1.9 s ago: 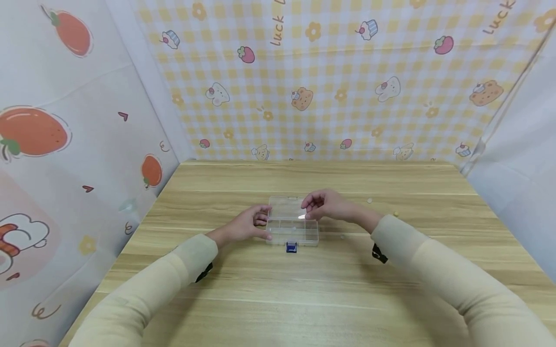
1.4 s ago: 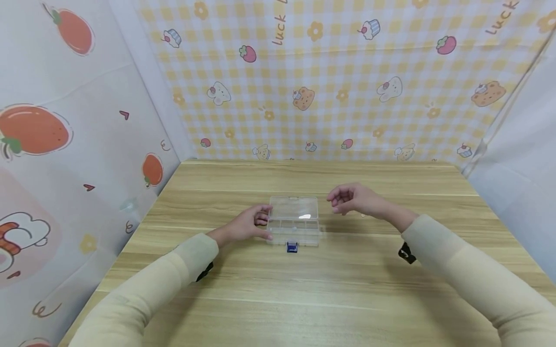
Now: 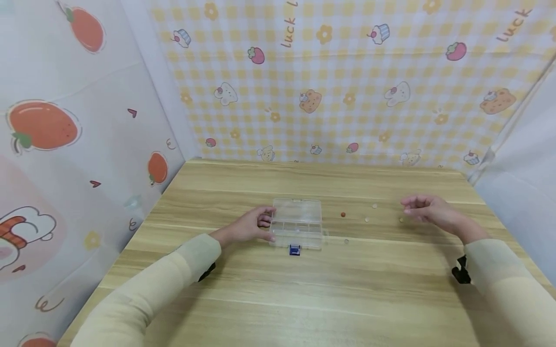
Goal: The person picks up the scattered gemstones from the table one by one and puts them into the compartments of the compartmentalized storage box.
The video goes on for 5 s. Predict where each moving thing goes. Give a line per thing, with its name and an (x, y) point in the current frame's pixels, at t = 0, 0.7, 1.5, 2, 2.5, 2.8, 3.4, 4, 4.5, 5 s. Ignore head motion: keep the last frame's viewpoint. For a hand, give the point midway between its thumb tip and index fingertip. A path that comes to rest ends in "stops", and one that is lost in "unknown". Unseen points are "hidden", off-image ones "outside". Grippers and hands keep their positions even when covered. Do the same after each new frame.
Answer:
yellow gemstone: (401, 219) (401, 219) (401, 221) (402, 220) (403, 221) (402, 219) (395, 217) (362, 218) (333, 223) (322, 222)
right hand: (404, 210) (403, 219) (400, 221) (400, 223) (401, 223) (401, 222) (392, 218) (360, 222) (331, 226) (319, 225)

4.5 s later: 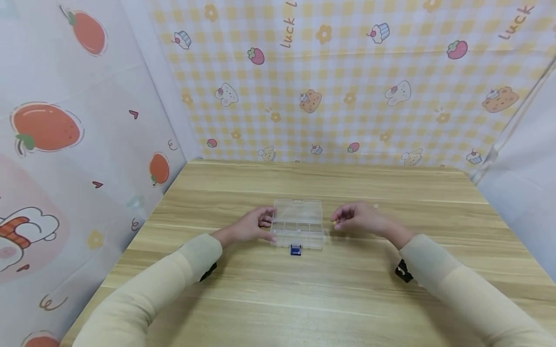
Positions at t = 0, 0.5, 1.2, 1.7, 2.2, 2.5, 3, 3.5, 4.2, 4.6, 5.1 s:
yellow gemstone: (334, 223) (322, 222) (316, 224) (316, 224) (316, 225) hidden hidden hidden hidden hidden hidden
right hand: (332, 226) (320, 225) (313, 227) (313, 227) (313, 228) (313, 227) (316, 223) (330, 213) (366, 201) (378, 198) (377, 198)

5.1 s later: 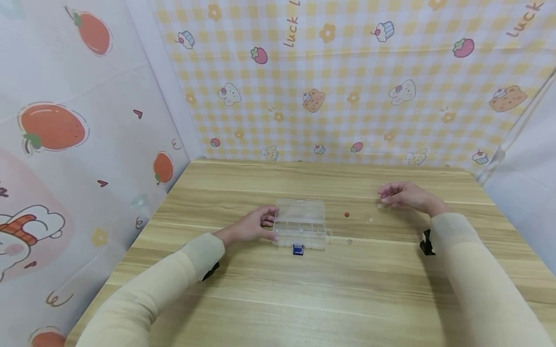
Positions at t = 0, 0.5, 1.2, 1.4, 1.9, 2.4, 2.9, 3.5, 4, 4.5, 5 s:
pale pink gemstone: (380, 205) (380, 205) (380, 206) (380, 205) (380, 206) (379, 206) (379, 206) (379, 204) (370, 205) (353, 207) (332, 214)
right hand: (381, 198) (379, 202) (377, 205) (377, 206) (376, 207) (376, 207) (376, 206) (377, 205) (369, 205) (352, 210) (332, 215)

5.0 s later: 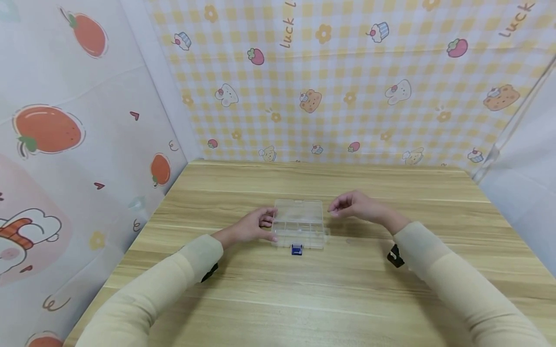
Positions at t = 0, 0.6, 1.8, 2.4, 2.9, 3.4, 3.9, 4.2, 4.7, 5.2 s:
pale pink gemstone: (330, 213) (318, 216) (287, 225) (279, 230) (276, 231) (276, 232) (276, 232) hidden hidden hidden
right hand: (330, 215) (316, 220) (285, 228) (276, 233) (274, 235) (274, 237) (273, 236) (274, 236) (277, 230) (294, 221)

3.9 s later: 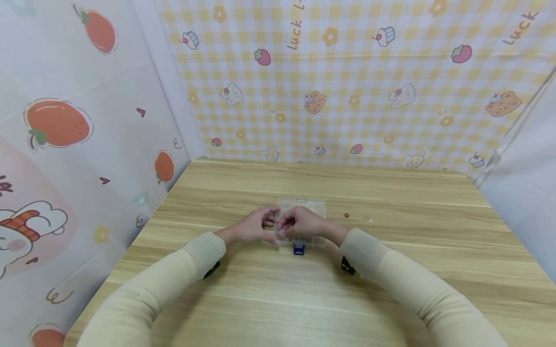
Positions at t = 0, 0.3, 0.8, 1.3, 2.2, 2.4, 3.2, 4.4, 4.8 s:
right hand: (277, 235) (277, 235) (281, 229) (298, 220) (337, 211) (345, 210) (366, 213) (369, 221) (368, 222)

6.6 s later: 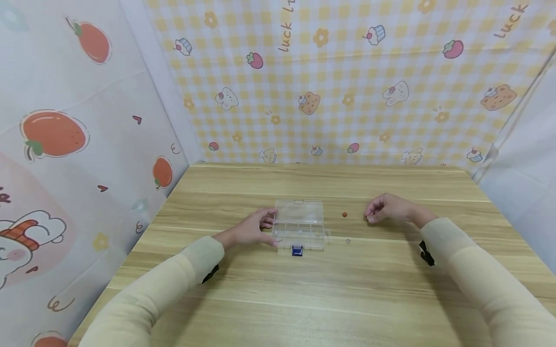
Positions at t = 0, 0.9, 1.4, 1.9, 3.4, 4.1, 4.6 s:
clear whitish gemstone: (367, 218) (358, 215) (344, 219) (331, 222) (296, 225) (289, 232) (288, 233)
right hand: (367, 221) (357, 220) (342, 222) (329, 224) (294, 228) (288, 234) (287, 236)

